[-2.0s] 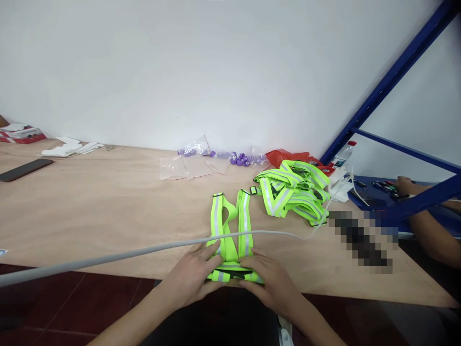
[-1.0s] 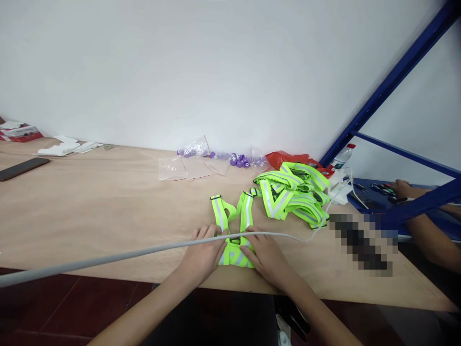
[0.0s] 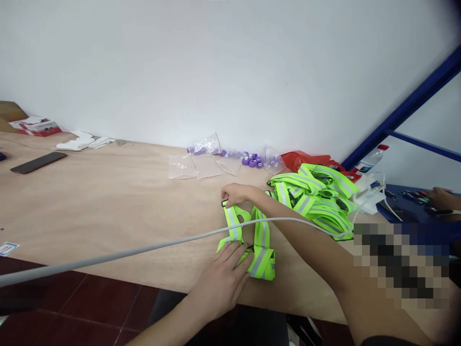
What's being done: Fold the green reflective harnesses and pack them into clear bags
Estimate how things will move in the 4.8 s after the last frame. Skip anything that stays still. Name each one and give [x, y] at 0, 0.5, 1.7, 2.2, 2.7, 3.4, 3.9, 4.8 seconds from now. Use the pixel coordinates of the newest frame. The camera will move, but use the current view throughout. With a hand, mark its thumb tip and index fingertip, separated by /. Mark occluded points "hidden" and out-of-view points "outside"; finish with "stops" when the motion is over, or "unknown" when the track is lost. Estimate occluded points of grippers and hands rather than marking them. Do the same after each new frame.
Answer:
green reflective harness: [247, 244] [245, 243] [251, 252] [250, 272] [253, 260] [250, 258] [252, 279] [254, 251]
left hand: [247, 274]/[256, 256] [246, 275]/[256, 257] [249, 276]/[253, 262] [240, 315]/[258, 293] [250, 255]/[248, 254] [248, 286]/[245, 255] [248, 307]/[247, 283] [241, 238]/[242, 227]
right hand: [228, 207]/[223, 202] [220, 193]/[216, 191] [241, 218]/[236, 206] [262, 310]/[255, 283] [269, 265]/[263, 265] [255, 287]/[257, 257] [266, 301]/[260, 284] [266, 238]/[264, 226]

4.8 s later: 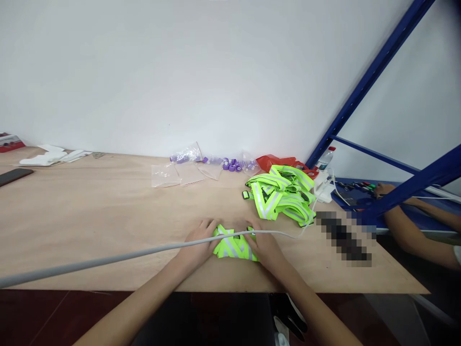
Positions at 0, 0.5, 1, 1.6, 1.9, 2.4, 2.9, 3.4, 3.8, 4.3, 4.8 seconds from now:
green reflective harness: [234, 244] [232, 252] [231, 251] [231, 260] [235, 257] [231, 242] [222, 250] [225, 240] [228, 244] [238, 256] [223, 279]
clear zip bag: [166, 176] [166, 176] [166, 176] [166, 176] [166, 176] [166, 176] [166, 176] [166, 176] [166, 176] [169, 177] [177, 219]
left hand: [222, 233]/[223, 224] [227, 236]/[232, 229] [236, 240]/[233, 224] [234, 255]/[239, 239] [235, 257]/[238, 238] [225, 230]/[220, 227] [222, 240]/[218, 240] [230, 237]/[227, 226] [226, 241]/[227, 205] [169, 184]/[168, 179] [176, 226]/[169, 235]
right hand: [245, 231]/[243, 222] [235, 259]/[234, 224] [231, 260]/[232, 223] [232, 263]/[234, 236] [242, 259]/[236, 224] [229, 243]/[231, 235] [227, 254]/[222, 237] [218, 254]/[218, 236] [223, 249]/[222, 246] [238, 254]/[237, 250] [231, 289]/[219, 260]

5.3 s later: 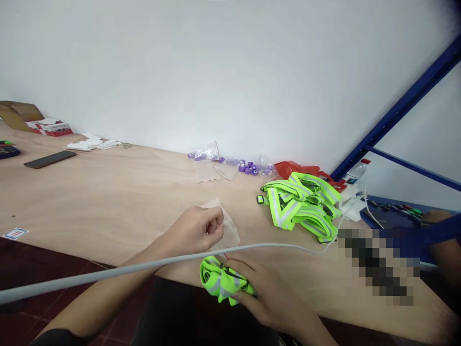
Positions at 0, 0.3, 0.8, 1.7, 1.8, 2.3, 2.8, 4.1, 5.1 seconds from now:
green reflective harness: [224, 281] [225, 286] [218, 331] [268, 269] [274, 273] [261, 297] [266, 295] [256, 266] [240, 253]
clear zip bag: [220, 226] [231, 248] [225, 268] [224, 233] [224, 233] [224, 233] [224, 233] [209, 242] [236, 199]
left hand: [218, 226]/[215, 232] [224, 256]/[225, 242] [209, 322]/[255, 276] [227, 303]/[231, 261] [243, 318]/[239, 263] [261, 319]/[254, 266] [264, 303]/[257, 266] [228, 242]/[226, 253] [228, 241]/[232, 242]
right hand: [233, 293]/[219, 259] [234, 298]/[219, 268] [233, 338]/[212, 311] [278, 278]/[271, 261] [280, 285]/[273, 265] [270, 316]/[269, 264] [274, 303]/[266, 278] [261, 263]/[254, 253] [243, 250]/[237, 242]

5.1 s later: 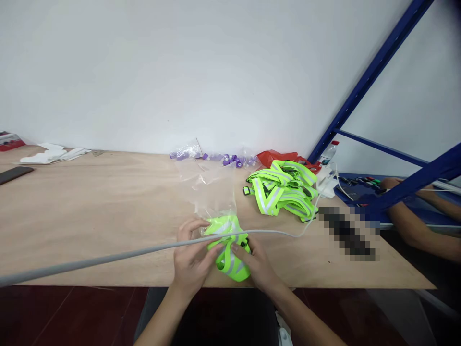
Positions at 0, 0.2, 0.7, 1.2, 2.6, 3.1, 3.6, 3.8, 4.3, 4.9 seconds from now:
green reflective harness: [229, 247] [228, 247] [229, 245] [226, 244] [220, 238] [215, 239] [216, 239] [214, 232] [220, 229] [221, 228]
clear zip bag: [214, 197] [211, 195] [210, 194] [196, 201] [189, 208] [184, 208] [191, 205] [187, 203] [206, 206] [217, 224]
left hand: [216, 237]/[220, 238] [213, 220]/[199, 213] [214, 221]/[218, 220] [219, 233]/[217, 236] [217, 238]/[218, 238] [215, 234]/[218, 224] [216, 234]/[220, 227] [210, 225]/[216, 219] [225, 239]/[228, 230] [228, 240]/[230, 232]
right hand: [232, 243]/[226, 236] [230, 243]/[226, 238] [233, 243]/[229, 235] [228, 240]/[225, 235] [225, 237]/[220, 230] [222, 237]/[214, 230] [223, 240]/[223, 232] [223, 252]/[230, 227] [227, 238]/[235, 219] [230, 244]/[232, 226]

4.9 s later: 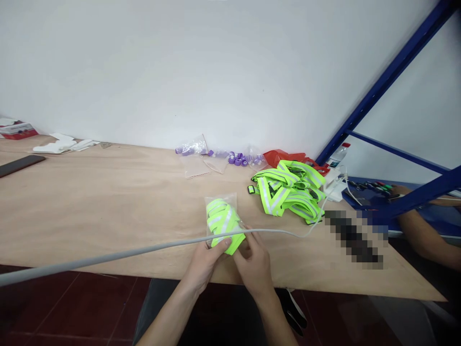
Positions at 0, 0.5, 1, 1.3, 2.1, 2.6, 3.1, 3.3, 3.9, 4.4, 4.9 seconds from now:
green reflective harness: [225, 225] [229, 222] [233, 220] [233, 220] [220, 227] [220, 222] [214, 227] [213, 226] stops
clear zip bag: [223, 221] [229, 225] [234, 224] [234, 224] [219, 227] [219, 223] [213, 228] [212, 227] [213, 224] stops
left hand: [232, 238]/[234, 230] [231, 233]/[235, 246] [228, 235]/[217, 247] [225, 227]/[213, 239] [211, 211]/[211, 216] [210, 220]/[215, 217] [210, 216]/[218, 213] [212, 212]/[208, 211] [208, 205]/[206, 210] [200, 202]/[200, 207] [202, 199]/[200, 205]
right hand: [234, 241]/[235, 223] [243, 237]/[238, 237] [242, 229]/[246, 247] [243, 233]/[245, 233] [244, 226]/[244, 233] [243, 216]/[228, 211] [238, 220]/[227, 218] [239, 218]/[225, 218] [235, 212]/[229, 209] [240, 210]/[241, 214] [243, 205]/[242, 207]

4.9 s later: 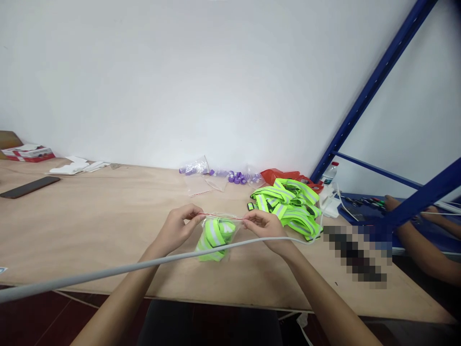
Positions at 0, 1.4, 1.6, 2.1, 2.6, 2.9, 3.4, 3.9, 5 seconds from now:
green reflective harness: [216, 237] [218, 243] [217, 243] [218, 242] [218, 243] [218, 243] [216, 245] [176, 203] [170, 181]
clear zip bag: [216, 237] [217, 243] [217, 243] [217, 242] [217, 243] [217, 243] [215, 245] [177, 201] [171, 185]
left hand: [206, 214]/[204, 221] [225, 224]/[223, 226] [224, 222]/[224, 225] [226, 224]/[226, 227] [217, 221]/[217, 227] [215, 220]/[211, 228] [220, 223]/[220, 227] [181, 180]/[177, 184] [182, 196]/[185, 191]
right hand: [243, 220]/[243, 222] [229, 224]/[228, 225] [229, 222]/[227, 224] [230, 222]/[229, 226] [236, 225]/[237, 232] [237, 226]/[237, 232] [227, 226]/[230, 232] [244, 222]/[239, 210] [272, 208]/[267, 208]

